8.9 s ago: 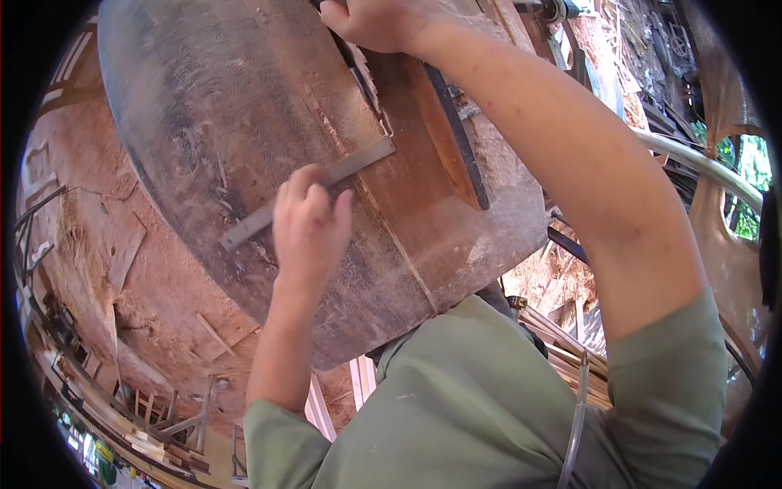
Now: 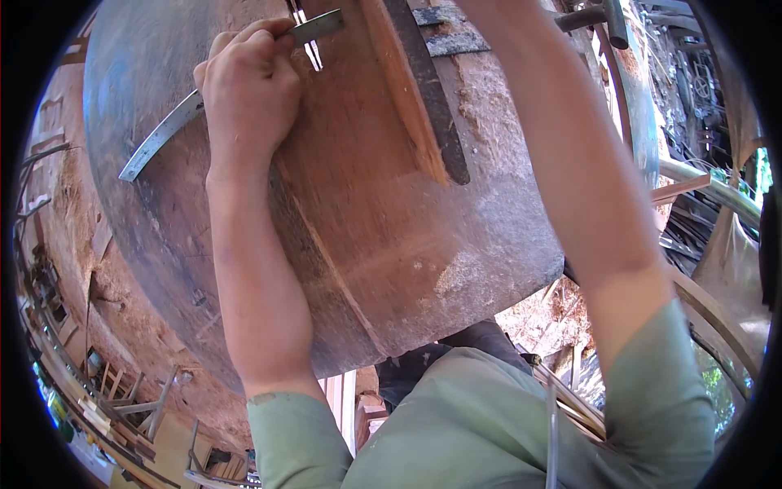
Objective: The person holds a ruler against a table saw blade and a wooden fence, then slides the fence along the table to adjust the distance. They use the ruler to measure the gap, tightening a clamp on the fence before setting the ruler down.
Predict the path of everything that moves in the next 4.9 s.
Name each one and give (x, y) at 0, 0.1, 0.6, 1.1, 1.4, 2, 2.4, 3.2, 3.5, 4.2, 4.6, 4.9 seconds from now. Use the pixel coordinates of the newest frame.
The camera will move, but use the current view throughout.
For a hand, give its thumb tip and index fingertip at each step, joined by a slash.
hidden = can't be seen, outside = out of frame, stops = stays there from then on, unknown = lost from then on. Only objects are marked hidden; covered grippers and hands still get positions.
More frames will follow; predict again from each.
wood and metal saw fence: (393, 24) (393, 24) (393, 24) (393, 24) outside outside outside outside outside outside outside outside
left hand: (285, 35)/(288, 26) (280, 37)/(289, 29) (275, 44)/(290, 38) (276, 50)/(289, 48) (279, 52)/(288, 52) (277, 43)/(292, 32) (278, 45)/(291, 37) (280, 45)/(290, 44) stops

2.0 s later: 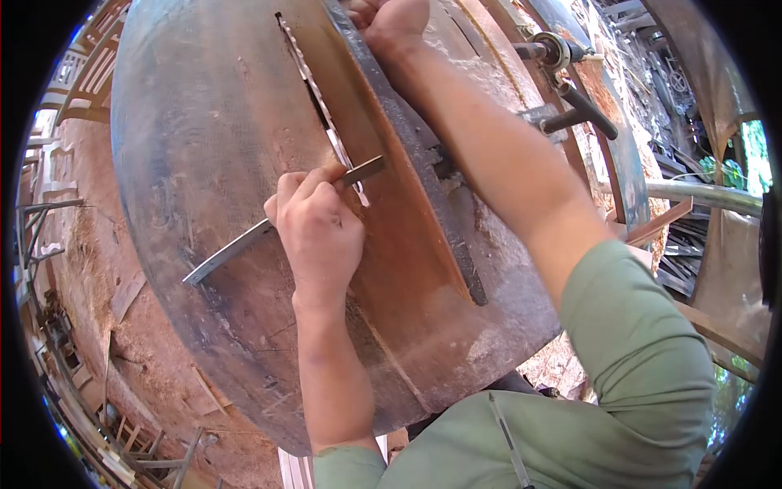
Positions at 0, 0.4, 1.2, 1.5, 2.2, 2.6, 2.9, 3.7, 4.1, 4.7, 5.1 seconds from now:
wood and metal saw fence: (379, 95) (378, 100) (390, 108) (390, 117) (388, 117) (386, 119) (388, 123) (383, 113) (384, 114) (397, 146) (405, 167)
left hand: (332, 184)/(343, 173) (333, 186)/(342, 177) (336, 187)/(343, 185) (331, 190)/(341, 187) (331, 185)/(339, 188) (330, 185)/(339, 190) (331, 188)/(341, 187) (328, 187)/(340, 185) (329, 186)/(341, 184) (329, 182)/(339, 178) (331, 178)/(337, 175)
right hand: outside (452, 5)/(453, 19) (411, 171)/(398, 111) (514, 113)/(512, 150) (496, 104)/(497, 138) (511, 108)/(512, 140) (513, 92)/(516, 125) (467, 48)/(472, 71) (432, 38)/(435, 60) (491, 124)/(482, 160) (496, 165)/(482, 197)

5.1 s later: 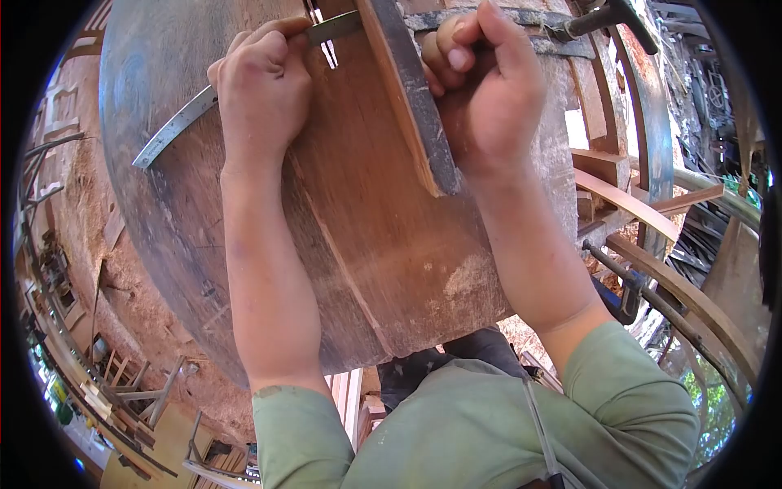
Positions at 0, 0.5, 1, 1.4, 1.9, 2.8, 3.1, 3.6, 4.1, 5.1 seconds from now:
wood and metal saw fence: (381, 18) (380, 12) (377, 5) outside (378, 14) (416, 70) (410, 66) (408, 62) (376, 4) (376, 4)
left hand: (293, 35)/(304, 35) (284, 43)/(304, 36) (285, 36)/(299, 37) (286, 36)/(299, 27) (286, 38)/(305, 30) (269, 30)/(279, 30) (299, 40)/(315, 24) (288, 39)/(302, 24) (287, 38)/(299, 28) (287, 35)/(281, 46)

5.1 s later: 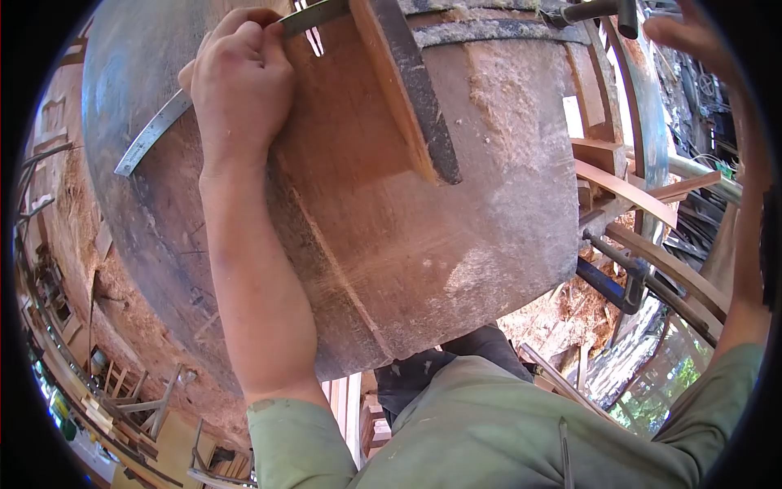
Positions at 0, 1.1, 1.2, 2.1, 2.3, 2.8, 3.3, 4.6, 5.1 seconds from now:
steel ruler: (188, 97) (191, 94) (190, 94) (190, 94) (190, 94) (194, 94) (194, 94) (139, 19) outside
black T-handle clamp screw: (624, 9) (594, 13) (619, 18) (612, 1) (625, 11) (628, 19) (631, 29) (619, 4) (619, 4)
left hand: (269, 22)/(264, 35) (273, 23)/(277, 24) (273, 25)/(278, 21) (273, 24)/(285, 16) (272, 25)/(284, 15) (271, 25)/(285, 7) (271, 28)/(289, 14) outside unknown

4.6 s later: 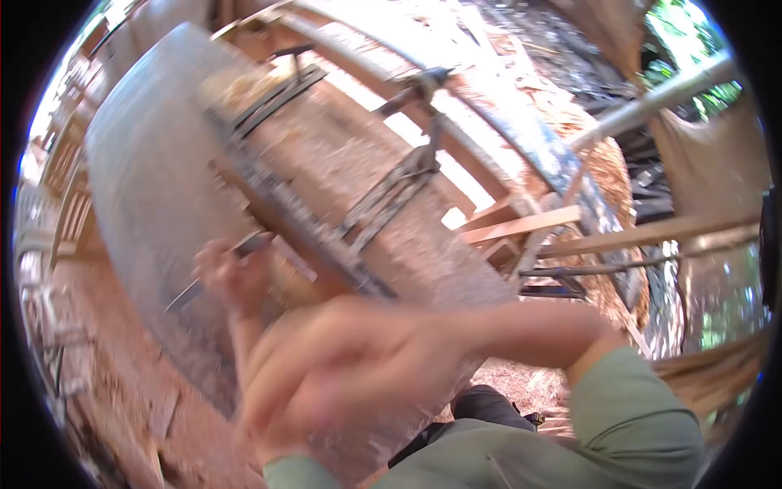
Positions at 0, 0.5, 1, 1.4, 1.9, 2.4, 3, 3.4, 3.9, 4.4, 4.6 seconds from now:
steel ruler: (203, 281) (185, 256) (173, 237) (175, 227) (174, 211) stops
wood and metal saw fence: (283, 210) (283, 210) (283, 210) (283, 210) (283, 210) (283, 210) (283, 210) (284, 180) (263, 170) (245, 163) (245, 163)
black T-handle clamp screw: (293, 50) (293, 50) (293, 50) (293, 50) (293, 50) (293, 50) (293, 50) (293, 50) (293, 50) (291, 53) (310, 50)

